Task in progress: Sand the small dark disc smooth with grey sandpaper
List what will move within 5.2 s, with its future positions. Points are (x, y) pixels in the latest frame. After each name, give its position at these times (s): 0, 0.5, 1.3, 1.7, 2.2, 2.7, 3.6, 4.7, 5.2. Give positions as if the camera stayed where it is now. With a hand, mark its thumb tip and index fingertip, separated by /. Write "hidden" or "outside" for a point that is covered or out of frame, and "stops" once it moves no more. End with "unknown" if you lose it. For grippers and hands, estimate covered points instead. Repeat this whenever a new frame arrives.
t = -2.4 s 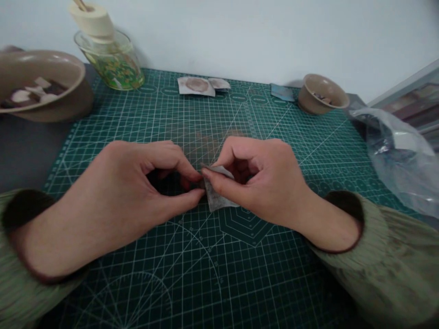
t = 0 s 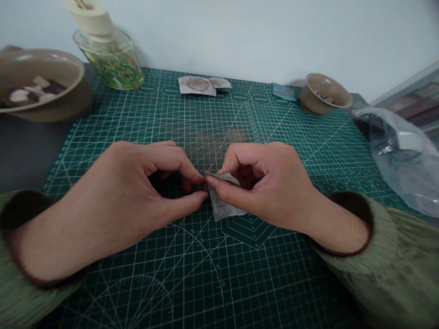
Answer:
folded grey sandpaper: (225, 198) (223, 192) (228, 187) (225, 191) (224, 197) (222, 199) (221, 200) (221, 199) (224, 202)
left hand: (197, 189)/(196, 196) (216, 197)/(210, 190) (201, 187)/(208, 192) (195, 187)/(204, 197) (199, 186)/(204, 196) (197, 188)/(202, 199) (196, 186)/(195, 197) (198, 188)/(194, 201) (200, 185)/(195, 197)
right hand: (187, 190)/(231, 189) (202, 179)/(234, 186) (182, 185)/(230, 179) (183, 192)/(227, 186) (184, 195)/(229, 190) (184, 192)/(227, 192) (201, 188)/(226, 193) (214, 183)/(222, 192) (215, 185)/(227, 194)

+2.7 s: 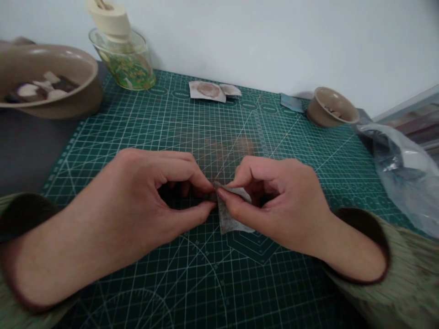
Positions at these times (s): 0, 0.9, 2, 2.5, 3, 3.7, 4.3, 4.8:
left hand: (206, 197)/(211, 208) (206, 194)/(204, 206) (207, 196)/(202, 210) (210, 194)/(204, 205) (212, 192)/(205, 206) (210, 195)/(204, 206) (210, 193)/(204, 207) (208, 192)/(203, 203)
right hand: (195, 201)/(239, 204) (211, 197)/(238, 205) (224, 192)/(233, 202) stops

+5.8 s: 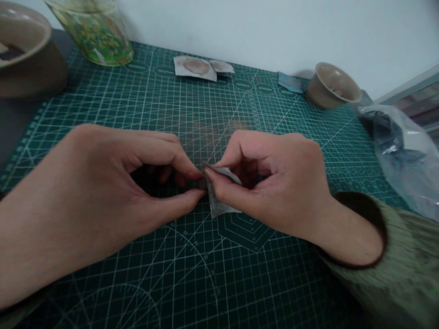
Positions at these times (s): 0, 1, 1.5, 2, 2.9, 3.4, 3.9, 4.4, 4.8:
folded grey sandpaper: (223, 193) (227, 195) (222, 193) (221, 198) (221, 194) (224, 202) (226, 190) (220, 197) (226, 193)

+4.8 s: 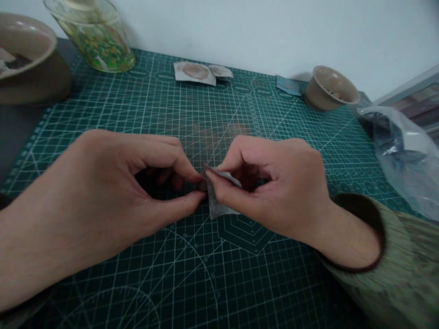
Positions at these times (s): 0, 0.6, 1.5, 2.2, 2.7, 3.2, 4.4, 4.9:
small dark disc: (202, 186) (203, 188) (204, 187) (205, 188) (205, 192) (204, 191) (200, 192) (200, 198)
folded grey sandpaper: (223, 195) (225, 202) (242, 171) (245, 176) (252, 177) (233, 191) (231, 189) (233, 187)
left hand: (196, 179)/(188, 194) (198, 179)/(185, 195) (193, 183)/(195, 197) (190, 183)/(205, 190) (191, 180)/(203, 194) (188, 186)/(202, 197) (187, 192)/(205, 197) (187, 193)/(203, 199)
right hand: (208, 179)/(226, 191) (207, 180)/(228, 193) (201, 165)/(256, 172) (180, 172)/(249, 170) (189, 186)/(258, 172) (177, 193)/(238, 187) (183, 179)/(237, 187) (178, 179)/(238, 183)

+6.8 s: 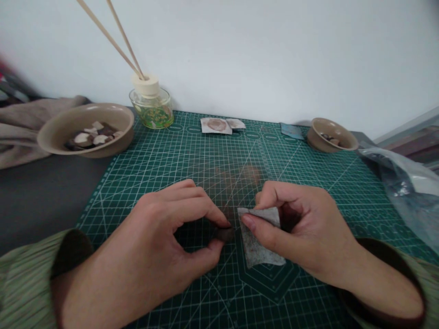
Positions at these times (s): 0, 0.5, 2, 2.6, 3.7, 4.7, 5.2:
small dark disc: (224, 234) (226, 234) (232, 222) (226, 220) (227, 234) (222, 230) (229, 228)
folded grey sandpaper: (261, 236) (260, 236) (271, 204) (278, 200) (257, 229) (255, 231) (259, 232)
left hand: (208, 228)/(224, 240) (210, 225)/(224, 239) (227, 217)/(240, 218) (216, 220)/(227, 222) (218, 229)/(228, 239) (214, 226)/(232, 232) (217, 221)/(236, 231)
right hand: (215, 235)/(266, 232) (215, 232)/(264, 231) (230, 185)/(278, 203) (238, 181)/(282, 200) (211, 218)/(263, 229) (229, 217)/(258, 229) (219, 220)/(263, 231)

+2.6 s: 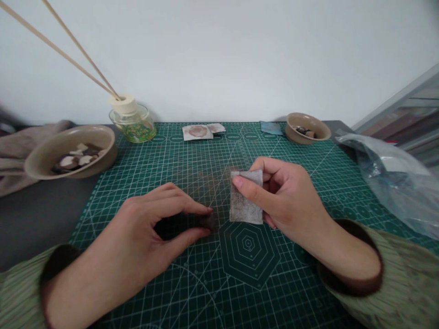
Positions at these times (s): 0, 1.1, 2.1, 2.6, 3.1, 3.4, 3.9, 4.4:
small dark disc: (209, 220) (211, 233) (206, 231) (211, 227) (208, 224) (207, 220) (208, 222) (211, 226)
folded grey sandpaper: (246, 196) (229, 225) (233, 227) (233, 228) (235, 232) (233, 233) (236, 229) (237, 218)
left hand: (201, 222)/(210, 222) (203, 230)/(211, 238) (199, 227)/(214, 231) (200, 222)/(218, 229) (198, 222)/(207, 228) (198, 221)/(206, 220) (200, 224)/(218, 219) (199, 225)/(215, 227)
right hand: (207, 184)/(253, 196) (187, 220)/(238, 224) (210, 218)/(236, 225) (197, 222)/(239, 226) (212, 223)/(236, 231) (210, 226)/(236, 230) (201, 224)/(239, 227) (195, 216)/(244, 215)

